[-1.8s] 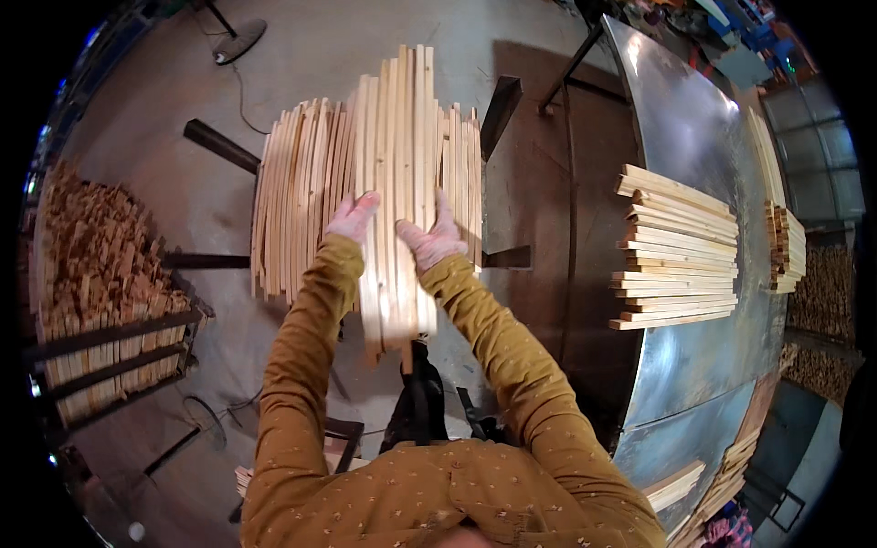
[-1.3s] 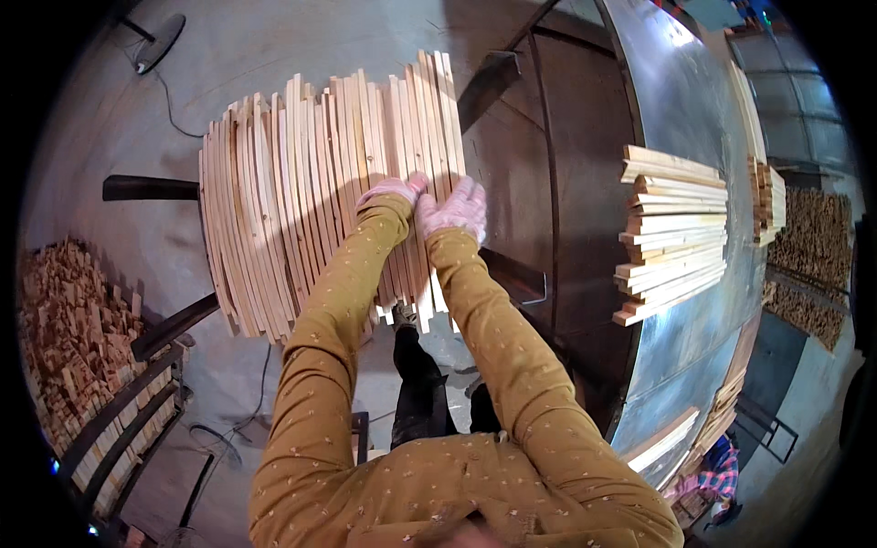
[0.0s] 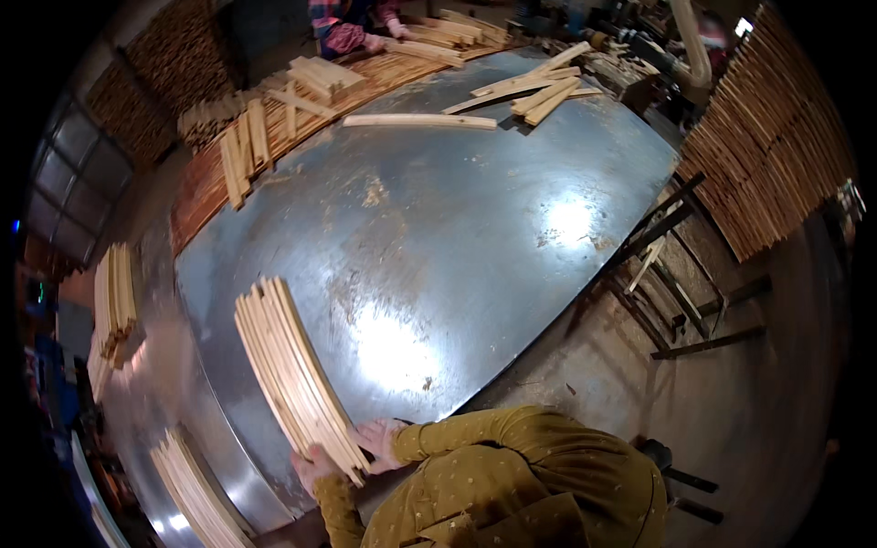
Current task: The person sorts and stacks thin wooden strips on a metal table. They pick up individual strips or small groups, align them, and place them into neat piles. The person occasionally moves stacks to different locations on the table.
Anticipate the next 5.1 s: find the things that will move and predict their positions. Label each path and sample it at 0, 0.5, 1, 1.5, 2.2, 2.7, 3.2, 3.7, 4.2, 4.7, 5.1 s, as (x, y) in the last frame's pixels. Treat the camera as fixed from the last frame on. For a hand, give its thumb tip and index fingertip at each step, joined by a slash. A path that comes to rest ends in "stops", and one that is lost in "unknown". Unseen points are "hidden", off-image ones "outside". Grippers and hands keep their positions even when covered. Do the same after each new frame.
small bunch of wooden strips: (545, 99) (545, 99) (551, 82) (547, 98) (532, 206) (517, 245) (477, 201) (451, 224) (403, 275) (393, 293) (392, 285)
flat wooden strip: (418, 121) (418, 121) (418, 121) (418, 121) (418, 121) (429, 135) (469, 202) (460, 220) (454, 196) (395, 290) hidden
flat wooden strip: hidden (498, 97) (498, 97) (498, 97) (498, 97) (413, 143) (471, 174) (465, 211) (439, 231) stops
narrow wooden strip: hidden (568, 81) (568, 81) (568, 81) (551, 114) (551, 128) stops
left hand: (314, 446)/(295, 451) (422, 288)/(404, 288) (502, 131)/(487, 129) (542, 144)/(519, 128) (522, 282)/(501, 258) (534, 326)/(495, 308) (508, 230)/(509, 232) (497, 250)/(469, 277) (458, 312)/(445, 333) (466, 346)/(423, 359) (465, 328)/(419, 332)
right hand: (373, 465)/(355, 422) (472, 153)/(475, 127) (523, 107)/(530, 101) (544, 122)/(544, 122) (522, 125)/(523, 113) (482, 152)/(470, 130) (498, 205)/(486, 212) (486, 228)/(479, 231) (472, 213)/(469, 219) (436, 326)/(434, 310) (455, 259)/(447, 234)

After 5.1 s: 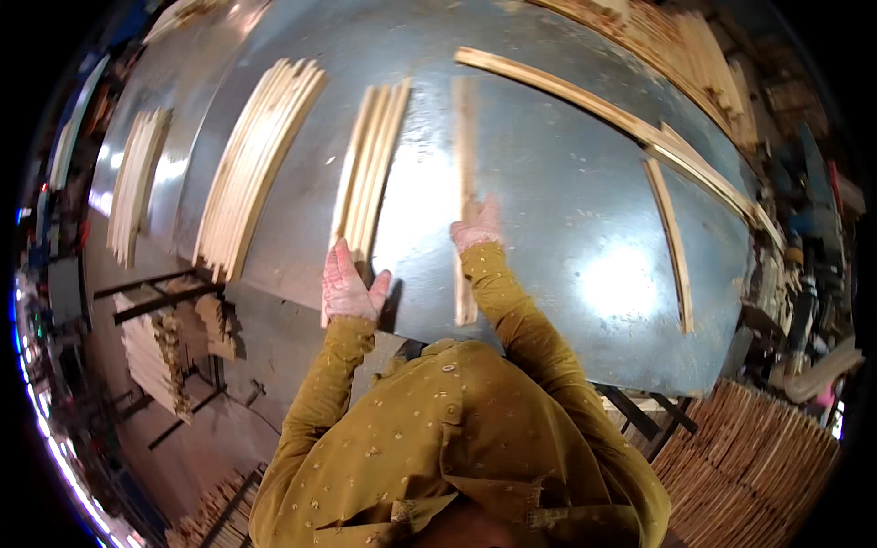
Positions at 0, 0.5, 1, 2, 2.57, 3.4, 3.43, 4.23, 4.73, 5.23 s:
small bunch of wooden strips: (364, 185) (361, 211) (361, 211) (361, 211) (361, 211) (361, 211) (361, 211) (361, 211) (361, 211) (352, 210)
flat wooden strip: (465, 192) (440, 182) (451, 209) (449, 227) hidden hidden hidden hidden hidden hidden
narrow wooden strip: (674, 242) (669, 232) (519, 160) (460, 224) (398, 244) (365, 537) (363, 535) hidden hidden hidden
long wooden strip: (562, 88) (562, 88) (562, 88) (562, 88) (525, 211) (385, 165) (371, 176) (284, 357) (266, 312) (303, 212)
tan wooden strip: hidden hidden hidden (572, 157) (502, 156) stops
left hand: (383, 277)/(345, 241) (447, 268)/(415, 241) (540, 255)/(519, 222) (469, 284)/(450, 254) (420, 301)/(432, 276) (370, 510)/(373, 505) (371, 508)/(374, 502) (285, 480)/(267, 474) (280, 381)/(277, 374) (310, 249)/(312, 249)
right hand: (445, 220)/(473, 192) (657, 244)/(676, 238) (559, 136)/(568, 106) (545, 218)/(582, 196) (528, 247)/(522, 232) (326, 310)/(332, 284) (315, 328)/(322, 301) (299, 437)/(292, 405) (381, 218)/(406, 195) (372, 220)/(406, 206)

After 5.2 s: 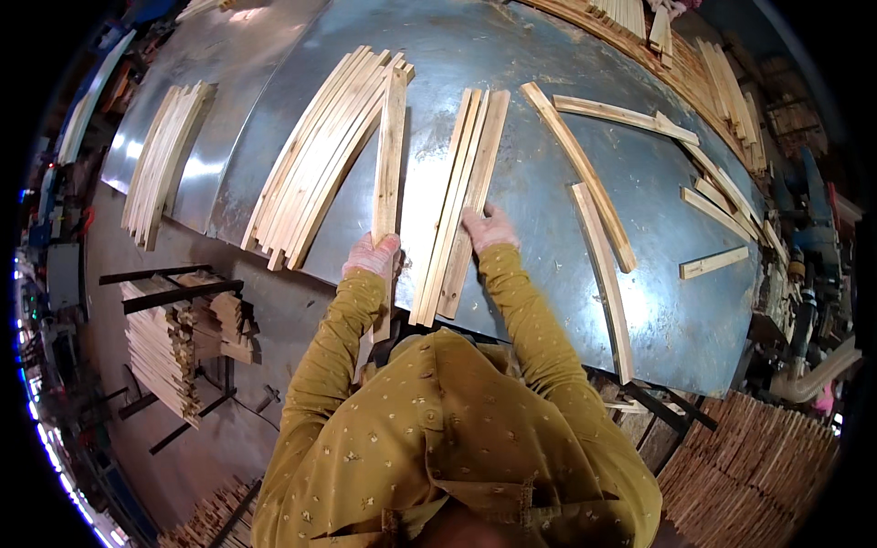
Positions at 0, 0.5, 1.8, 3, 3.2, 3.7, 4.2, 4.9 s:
long wooden strip: (388, 199) (392, 204) (535, 264) (536, 243) (414, 225) (412, 210) (428, 206) (418, 215)
tan wooden strip: (584, 171) (584, 171) (584, 171) (584, 171) (584, 171) (584, 171) (584, 171) (480, 203)
pinkish wooden strip: (606, 281) (606, 281) (606, 281) (606, 281) (597, 270) (492, 187) (477, 191) hidden
flat wooden strip: (477, 192) (504, 193) (667, 440) hidden hidden hidden hidden hidden
knotted wooden strip: hidden (489, 211) (489, 211) (489, 211) (489, 211) (489, 211) (468, 185) hidden
left hand: (397, 236)/(394, 238) (395, 244)/(395, 247) (533, 269)/(525, 273) (519, 290)/(487, 280) (414, 267)/(404, 262) (412, 242)/(391, 235) (435, 245)/(406, 229) (428, 247)/(399, 232)
right hand: (462, 217)/(488, 209) (475, 240)/(517, 215) (626, 438)/(631, 452) (681, 417)/(689, 415) (628, 329)/(655, 322) (487, 240)/(525, 214) (449, 233)/(483, 222) (473, 234)/(499, 210)

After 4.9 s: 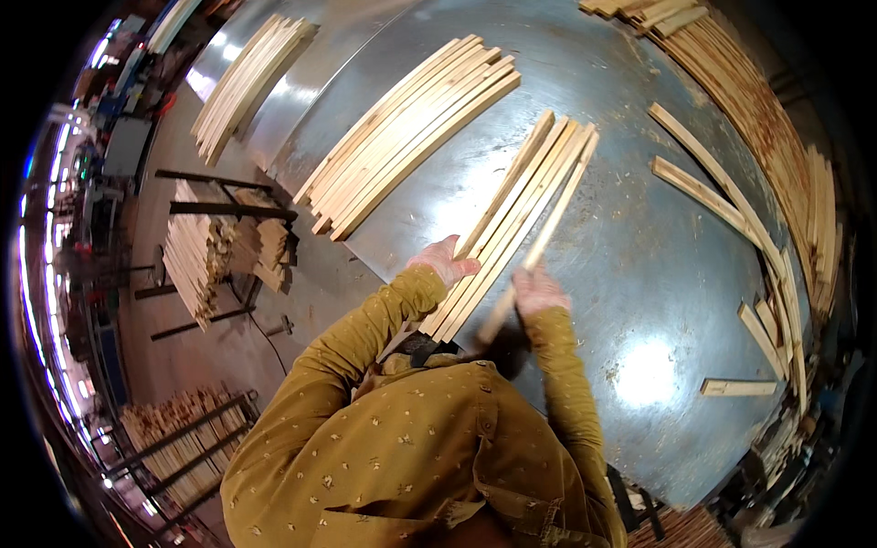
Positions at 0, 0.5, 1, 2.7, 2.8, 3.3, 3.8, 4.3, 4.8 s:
wide bundle of wooden strips: (404, 130) (404, 130) (404, 130) outside (403, 24) (393, 103) (303, 129) (276, 122) (278, 121)
long wooden strip: (476, 230) (366, 168) (235, 92) stops
left hand: (474, 266)/(452, 238) (361, 212)/(353, 196) (233, 121)/(228, 115) outside outside (357, 115)/(351, 98) (280, 115)/(279, 108) (225, 189)/(235, 192) (240, 191)/(248, 193)
right hand: (522, 271)/(557, 254) (473, 251)/(532, 229) (482, 234)/(539, 226) outside (487, 18)/(525, 8) (409, 135)/(457, 113) (315, 140)/(365, 114) (274, 149)/(320, 133) (286, 142)/(319, 124)

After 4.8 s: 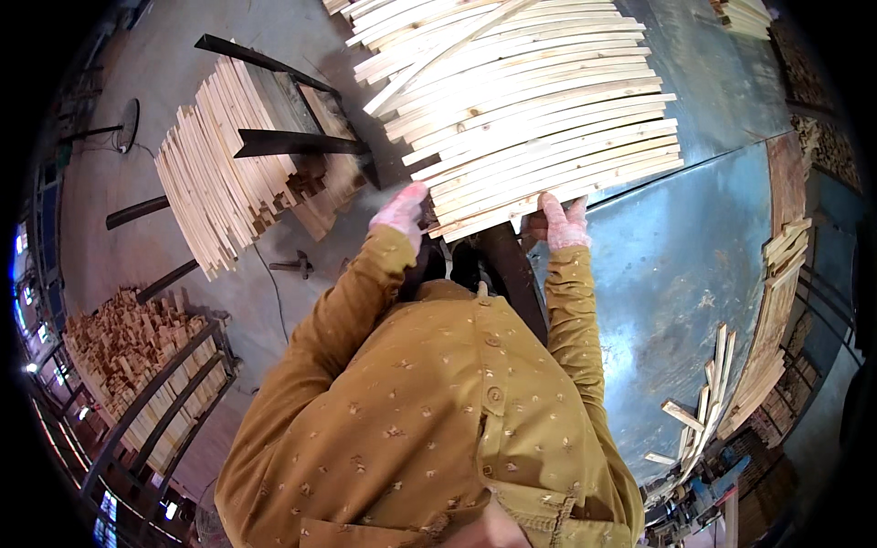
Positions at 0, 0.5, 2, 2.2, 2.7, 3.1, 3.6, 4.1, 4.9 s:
wide bundle of wooden strips: (545, 151) (541, 119) stops
knotted wooden strip: (541, 185) (249, 238) (187, 78) (156, 147) (251, 128) hidden hidden hidden hidden
long pale wooden strip: hidden hidden hidden hidden hidden hidden hidden (757, 113) (656, 168)
pale wooden strip: hidden hidden hidden hidden hidden hidden hidden (761, 255) (704, 214)
left hand: (415, 192)/(416, 189) (72, 348)/(80, 326) (233, 165)/(235, 160) (189, 183)/(182, 196) (266, 148)/(258, 150) (244, 143)/(235, 135) (484, 149)/(483, 84) (451, 87)/(456, 41) (667, 208)/(666, 212)
right hand: (544, 197)/(575, 189) (551, 182)/(588, 167) (584, 161)/(588, 174) (588, 171)/(601, 179) (585, 184)/(581, 200) (566, 188)/(582, 196) (523, 121)/(545, 139) (635, 140)/(640, 141) (657, 221)/(653, 203)

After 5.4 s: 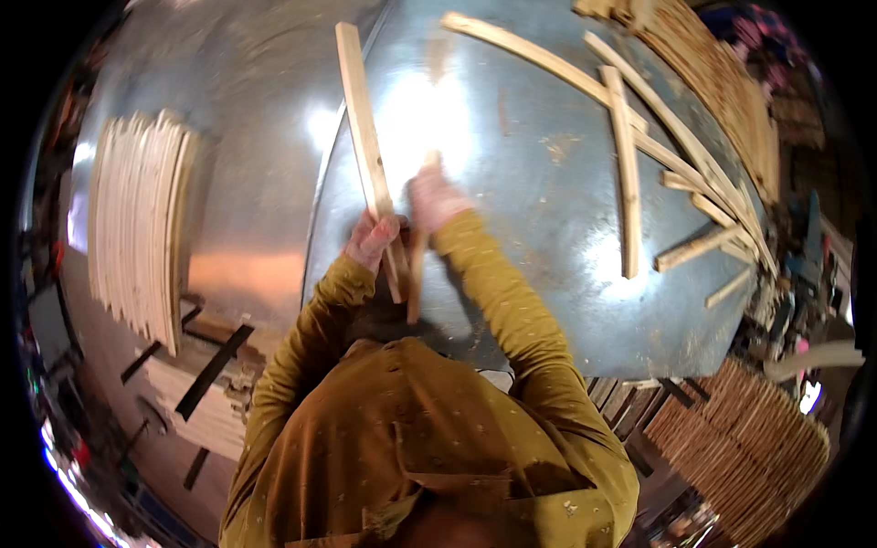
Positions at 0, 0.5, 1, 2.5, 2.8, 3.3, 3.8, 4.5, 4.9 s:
long pale wooden strip: (370, 158) (412, 161) (449, 138) (400, 198) (384, 251) (329, 273) (346, 291) (377, 285) (377, 285)
pale wooden strip: (428, 185) (429, 154) (466, 121) (412, 196) (403, 261) (340, 271) (359, 284) (386, 260) (386, 260)
pale wooden strip: (625, 171) (546, 167) (427, 179) (427, 179) (427, 179) (361, 205) (363, 232) (391, 249) (391, 249)
pale wooden strip: (541, 58) (541, 58) (541, 58) (541, 58) (541, 58) (436, 164) (392, 257) stops
knotted wooden strip: hidden (605, 53) (606, 65) (547, 175) (475, 185) (487, 160) (487, 160) (489, 194) (563, 190)
left hand: (385, 216)/(394, 208) (437, 221)/(427, 207) (429, 215)/(418, 201) (396, 217)/(374, 214) (374, 257)/(343, 251) (376, 271)/(324, 246) (387, 273)/(329, 235) (376, 268)/(331, 223) (406, 297)/(365, 250)
right hand: (419, 194)/(422, 185) (533, 188)/(542, 187) (628, 98)/(649, 99) (550, 181)/(584, 154) (470, 240)/(477, 211) (479, 255)/(497, 223) (466, 256)/(482, 231) (496, 278)/(493, 245) (530, 260)/(534, 234)

